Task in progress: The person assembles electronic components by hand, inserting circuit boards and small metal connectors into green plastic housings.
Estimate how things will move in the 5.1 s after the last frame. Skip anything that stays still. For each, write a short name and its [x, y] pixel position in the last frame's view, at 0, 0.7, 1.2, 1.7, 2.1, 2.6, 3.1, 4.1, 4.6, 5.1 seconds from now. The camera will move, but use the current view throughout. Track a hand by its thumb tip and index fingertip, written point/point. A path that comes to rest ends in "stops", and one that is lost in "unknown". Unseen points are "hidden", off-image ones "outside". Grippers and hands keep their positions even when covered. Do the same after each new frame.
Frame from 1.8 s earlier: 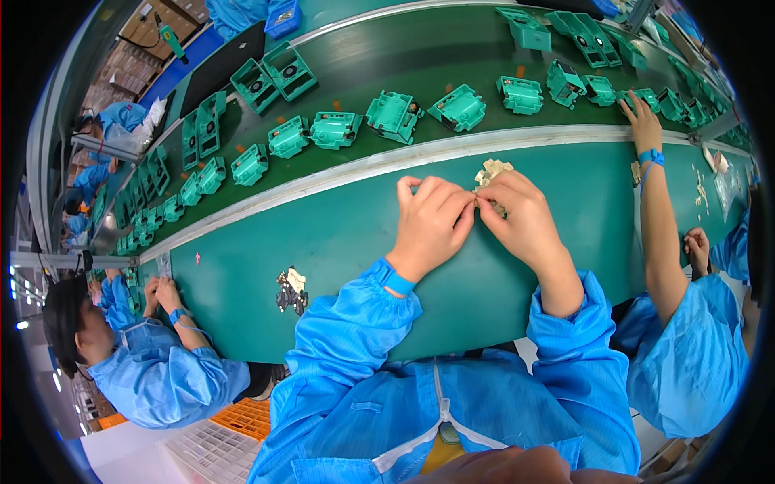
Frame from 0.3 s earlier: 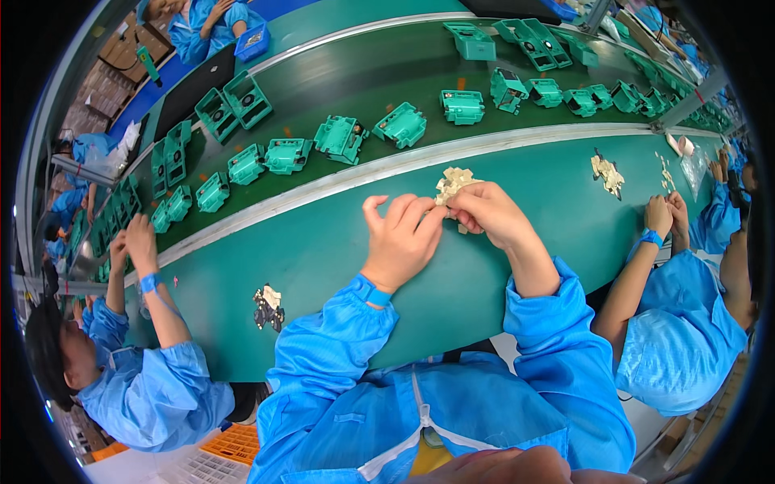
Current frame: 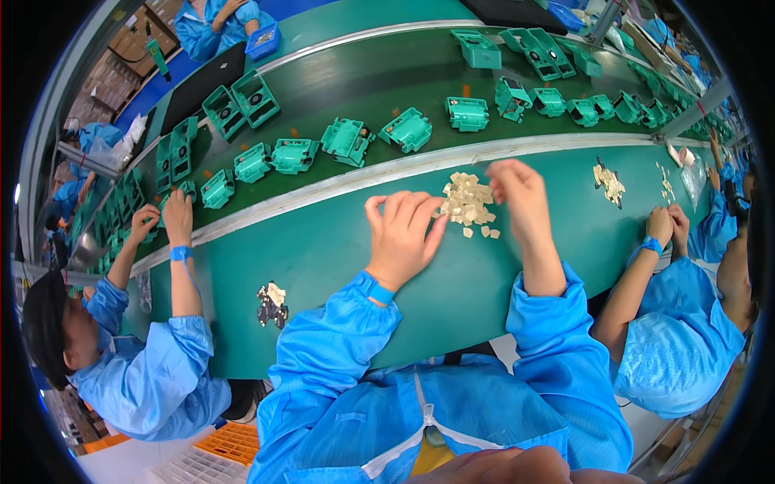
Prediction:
green plastic housing with orange ribbon cable: [512, 98] [524, 107] [486, 268] [459, 293] [457, 286] stops
small black tape strip: hidden [537, 104] [481, 194] [504, 208] [508, 236] [498, 290] [491, 295] stops
small cream backing paper piece: [438, 214] [420, 214] stops
left hand: [439, 217]/[439, 203] [436, 203]/[436, 187] [480, 296]/[480, 246] [453, 327]/[438, 290] [459, 320]/[438, 284] [462, 315]/[456, 283] [460, 311]/[459, 282] stops
right hand: [495, 168]/[486, 171] [538, 109]/[557, 104] [501, 240]/[482, 198] [496, 258]/[501, 218] [490, 282]/[506, 243] [487, 297]/[498, 297] [480, 304]/[493, 300] stops

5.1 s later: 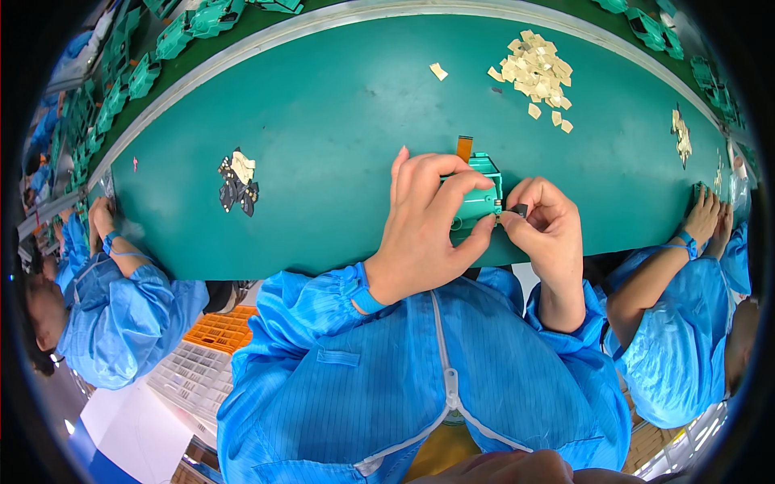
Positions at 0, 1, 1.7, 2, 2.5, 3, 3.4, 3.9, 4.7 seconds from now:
green plastic housing with orange ribbon cable: [475, 191] [469, 196] [471, 197] [465, 200] [463, 195] [459, 190] [459, 190] [458, 185] [460, 180]
small black tape strip: [519, 211] [511, 206] [509, 205] [508, 202] [497, 213] [476, 218] [469, 218] stops
left hand: [480, 220]/[484, 185] [475, 224]/[480, 187] [484, 227]/[481, 184] [483, 228]/[478, 181] [477, 230]/[463, 174] [462, 233]/[460, 170] [451, 233]/[457, 165] [439, 225]/[453, 164] [439, 222]/[452, 163]
right hand: [502, 217]/[522, 220] [502, 214]/[520, 220] [503, 212]/[522, 216] [500, 210]/[515, 212] [490, 224]/[501, 223] [479, 225]/[490, 220] [476, 222]/[482, 221] [477, 219]/[484, 219] [476, 220]/[490, 219]

